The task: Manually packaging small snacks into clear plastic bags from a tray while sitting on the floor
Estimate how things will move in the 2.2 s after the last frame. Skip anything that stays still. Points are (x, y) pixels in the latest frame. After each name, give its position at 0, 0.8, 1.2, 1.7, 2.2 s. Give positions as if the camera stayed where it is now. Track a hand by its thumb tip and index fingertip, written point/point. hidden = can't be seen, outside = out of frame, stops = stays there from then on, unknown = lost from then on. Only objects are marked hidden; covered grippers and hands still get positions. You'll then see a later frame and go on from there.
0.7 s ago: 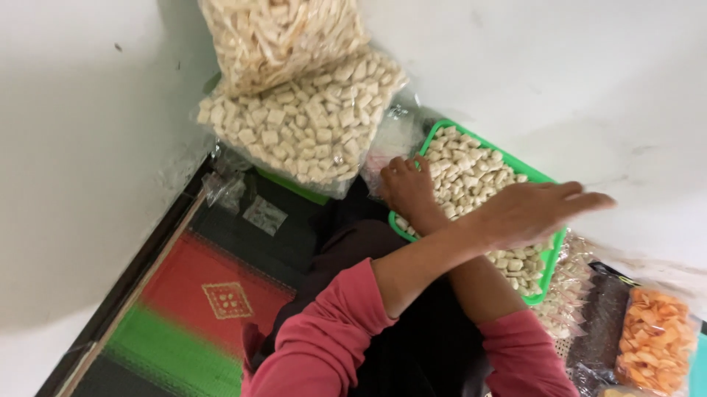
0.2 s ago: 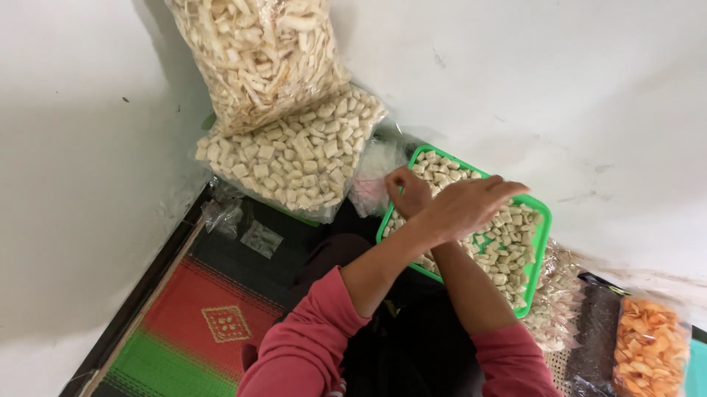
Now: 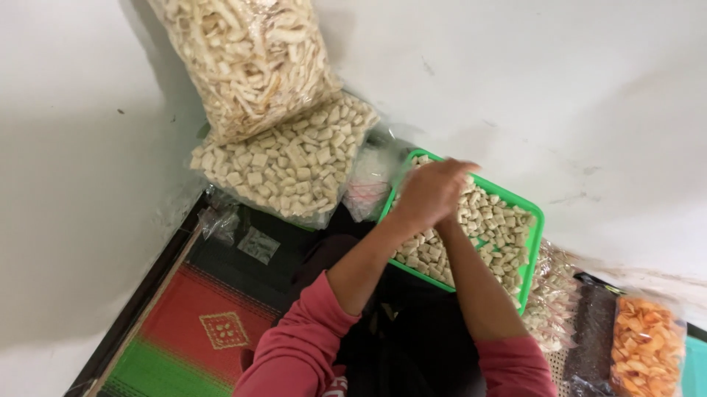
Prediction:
small clear plastic bag: hidden (475, 195) (483, 220) (454, 246) (451, 242)
left hand: (466, 180)/(482, 166) (404, 171)/(413, 149) (407, 176)/(391, 136) (453, 238)/(461, 227) (448, 244)/(435, 235)
right hand: (418, 173)/(418, 173) (500, 203)/(505, 195) (512, 218)/(507, 209) (464, 230)/(463, 216) (465, 235)/(464, 220)

